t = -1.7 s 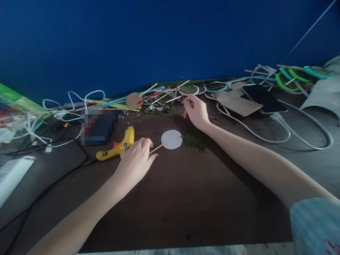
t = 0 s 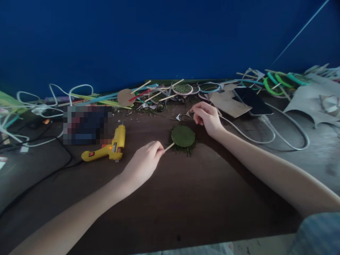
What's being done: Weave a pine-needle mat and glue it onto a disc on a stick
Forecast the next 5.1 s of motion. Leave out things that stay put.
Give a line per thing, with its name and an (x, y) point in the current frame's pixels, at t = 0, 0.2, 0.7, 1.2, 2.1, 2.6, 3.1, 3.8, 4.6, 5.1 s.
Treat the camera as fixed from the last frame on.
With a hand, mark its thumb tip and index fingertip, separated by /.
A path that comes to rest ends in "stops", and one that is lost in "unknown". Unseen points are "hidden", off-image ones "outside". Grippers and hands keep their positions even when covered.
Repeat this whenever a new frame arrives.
left hand: (162, 151)/(162, 157) (161, 151)/(160, 158) (162, 150)/(161, 158) (162, 150)/(160, 157) (164, 147)/(168, 143) (172, 150)/(181, 140) (173, 150)/(181, 141) (175, 151)/(181, 141) (177, 154)/(184, 144) (176, 154)/(184, 144)
right hand: (193, 108)/(193, 113) (192, 110)/(192, 114) (192, 110)/(192, 114) (182, 129)/(184, 129) (181, 137)/(181, 135) (180, 136)/(180, 135) (188, 130)/(187, 131) (186, 138)/(187, 133) (187, 139)/(185, 135) (183, 129)/(184, 131)

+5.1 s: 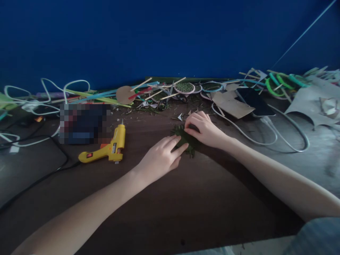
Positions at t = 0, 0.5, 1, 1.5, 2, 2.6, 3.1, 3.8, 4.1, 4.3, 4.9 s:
right hand: (185, 130)/(187, 131) (184, 128)/(180, 127) (187, 125)/(182, 126) (182, 129)/(177, 126) (181, 129)/(174, 124) (181, 131)/(172, 124) stops

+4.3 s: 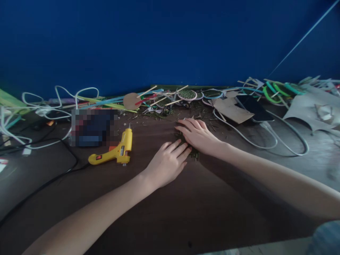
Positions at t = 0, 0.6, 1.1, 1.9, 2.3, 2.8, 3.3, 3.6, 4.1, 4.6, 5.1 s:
left hand: (186, 162)/(191, 149) (188, 161)/(192, 149) (188, 163)/(191, 149) (193, 168)/(192, 148) (194, 168)/(191, 147) (194, 168)/(191, 147) (194, 167)/(191, 147) stops
right hand: (186, 134)/(176, 127) (185, 134)/(176, 127) (185, 134)/(176, 126) (185, 134)/(176, 126) (185, 134)/(176, 127) (185, 134)/(176, 127) (185, 133)/(177, 125) (183, 131)/(180, 123) (175, 125)/(173, 122) (172, 119)/(170, 121) (174, 120)/(169, 122)

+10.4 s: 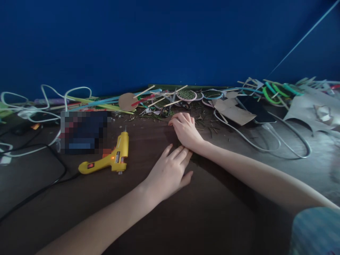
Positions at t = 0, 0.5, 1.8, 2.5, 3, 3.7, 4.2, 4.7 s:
round disc on a wooden stick: hidden hidden hidden (187, 151) (187, 150) (190, 131) (166, 107) (168, 112)
woven green pine-needle mat: hidden hidden hidden (188, 158) (188, 158) (191, 130) (168, 106) (169, 111)
left hand: (191, 171)/(192, 153) (191, 169)/(193, 153) (189, 162)/(193, 152) (171, 157)/(167, 159) (169, 160)/(166, 161) (165, 146)/(162, 152) (146, 130)/(146, 138) (147, 132)/(146, 140)
right hand: (174, 124)/(169, 126) (174, 124)/(169, 126) (173, 124)/(169, 126) (174, 126)/(170, 125) (175, 123)/(169, 125) (201, 99)/(198, 98) (178, 128)/(174, 130) (193, 127)/(193, 127)

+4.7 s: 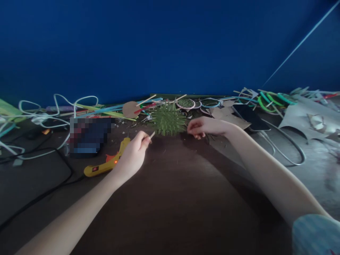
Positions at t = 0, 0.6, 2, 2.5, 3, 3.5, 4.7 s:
round disc on a wooden stick: (168, 120) (162, 118) (163, 117) (161, 115) stops
woven green pine-needle mat: (169, 120) (163, 117) (163, 117) (161, 114) stops
right hand: (191, 134)/(191, 134) (184, 139)/(189, 137) (185, 139)/(189, 137) (181, 134)/(183, 133) (177, 137)/(178, 136) (176, 137)/(178, 136) (176, 143)/(178, 138)

